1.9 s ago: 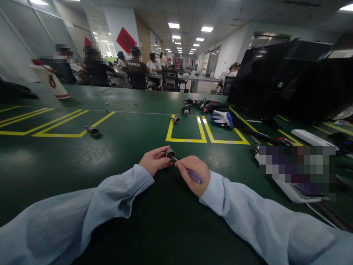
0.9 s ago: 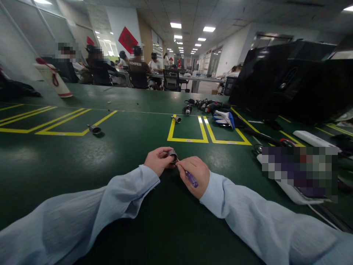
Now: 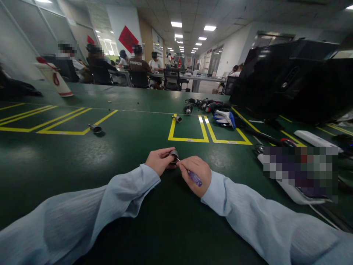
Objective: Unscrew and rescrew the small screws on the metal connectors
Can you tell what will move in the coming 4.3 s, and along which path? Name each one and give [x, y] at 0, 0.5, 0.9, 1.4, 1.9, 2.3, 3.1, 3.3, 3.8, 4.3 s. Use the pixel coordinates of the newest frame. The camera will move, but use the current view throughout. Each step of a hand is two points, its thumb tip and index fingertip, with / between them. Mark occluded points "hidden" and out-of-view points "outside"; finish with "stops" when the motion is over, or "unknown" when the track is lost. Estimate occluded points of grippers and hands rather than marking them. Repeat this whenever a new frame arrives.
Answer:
purple-handled screwdriver: [191, 174] [190, 175] [191, 174] [191, 175] [205, 157] [201, 155] [199, 158] [201, 156] [196, 160] [197, 161]
left hand: [178, 157]/[177, 149] [179, 156]/[178, 148] [178, 157]/[177, 148] [178, 156]/[178, 149] [171, 158]/[172, 147] [167, 157]/[167, 149] [168, 158]/[169, 148] [168, 159]/[169, 149] [172, 161]/[170, 150] [171, 161]/[169, 148]
right hand: [182, 168]/[176, 169] [182, 167]/[175, 167] [182, 168]/[176, 168] [182, 168]/[176, 167] [196, 151]/[194, 162] [192, 149]/[191, 159] [191, 150]/[188, 160] [193, 150]/[188, 159] [185, 155]/[179, 161] [184, 155]/[180, 162]

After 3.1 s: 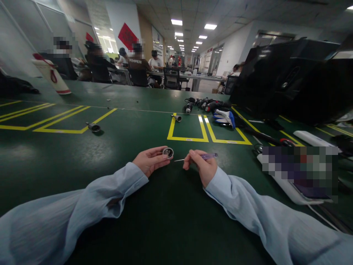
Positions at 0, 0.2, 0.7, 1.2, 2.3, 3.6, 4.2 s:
purple-handled screwdriver: [199, 158] [200, 156] [195, 160] [196, 161] [196, 163] [193, 168] [190, 167]
round metal connector: [168, 153] [168, 153] [171, 156] [169, 154] [172, 155] [121, 139] [81, 129]
left hand: [167, 158]/[168, 148] [167, 158]/[168, 148] [171, 160]/[169, 149] [170, 161]/[168, 148] [173, 157]/[172, 147] [123, 137]/[124, 132] [83, 129]/[75, 123]
right hand: [190, 150]/[187, 160] [192, 150]/[187, 159] [184, 154]/[178, 161] [183, 155]/[179, 162] [183, 156]/[176, 159] [180, 163]/[174, 165] [178, 163]/[173, 168]

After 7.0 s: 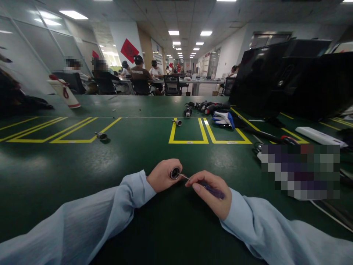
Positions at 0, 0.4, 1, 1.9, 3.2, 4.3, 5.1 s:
purple-handled screwdriver: [205, 188] [204, 182] [204, 178] stops
right hand: [195, 186]/[190, 187] [192, 181]/[189, 187] [194, 178]/[191, 184] [195, 177]/[192, 183] [194, 180]/[190, 182] stops

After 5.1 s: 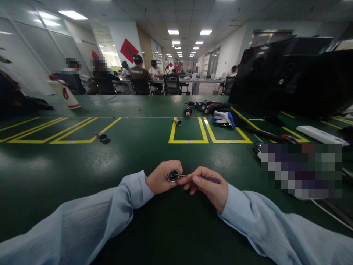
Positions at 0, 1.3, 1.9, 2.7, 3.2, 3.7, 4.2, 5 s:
purple-handled screwdriver: [202, 178] [205, 186] [206, 185] [204, 180] [207, 181] [209, 179] [201, 186] [191, 171]
round metal connector: [173, 176] [174, 178] [176, 187] [173, 179] [172, 175] [170, 170] [167, 168] [173, 172]
left hand: [186, 181]/[178, 180] [184, 180]/[180, 180] [182, 193]/[182, 190] [182, 187]/[179, 186] [185, 183]/[179, 180] [186, 178]/[177, 174] [183, 173]/[176, 171] [184, 180]/[184, 167]
right hand: [193, 178]/[192, 181] [193, 184]/[190, 190] [194, 182]/[191, 191] [196, 176]/[194, 182] [200, 178]/[195, 183] [202, 178]/[197, 183] [194, 187]/[189, 190] [181, 181]/[184, 171]

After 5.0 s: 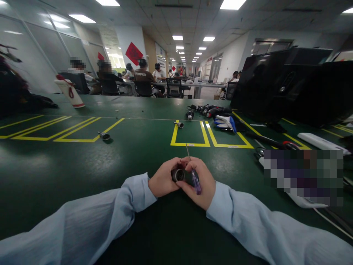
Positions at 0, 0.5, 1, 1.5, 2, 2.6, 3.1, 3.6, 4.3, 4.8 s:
purple-handled screwdriver: [194, 174] [202, 149] [197, 133] [187, 162] [194, 216] [217, 202] [215, 204] [212, 190] [210, 184] [208, 186]
round metal connector: [178, 174] [192, 143] [196, 135] stops
round metal connector: [105, 137] [105, 137] [105, 137] [104, 136] [142, 154] [187, 176] [179, 182] [181, 188] [179, 181] [180, 180]
left hand: [186, 183]/[187, 170] [161, 158]/[153, 138] unknown
right hand: [184, 184]/[188, 173] [194, 148]/[197, 146] [195, 134]/[196, 130] [185, 165]/[183, 161] [191, 223]/[187, 220] [210, 205]/[199, 200] [208, 207]/[205, 207] [200, 188]/[204, 198] [200, 182]/[200, 189] [198, 183]/[198, 189]

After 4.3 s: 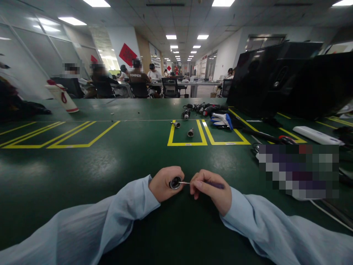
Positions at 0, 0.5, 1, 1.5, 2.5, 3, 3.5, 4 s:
purple-handled screwdriver: [205, 184] [204, 186] [204, 188] [200, 191] [205, 191] [205, 181] [204, 181] [207, 185]
round metal connector: [175, 183] [176, 181] [175, 180] [172, 176] [178, 182] [179, 183] [176, 181] [174, 177]
right hand: [195, 183]/[196, 190] [193, 183]/[194, 190] [192, 188]/[190, 192] [191, 192]/[188, 194] [194, 189]/[190, 194] [196, 173]/[194, 186] [196, 173]/[194, 185] [200, 180]/[196, 190]

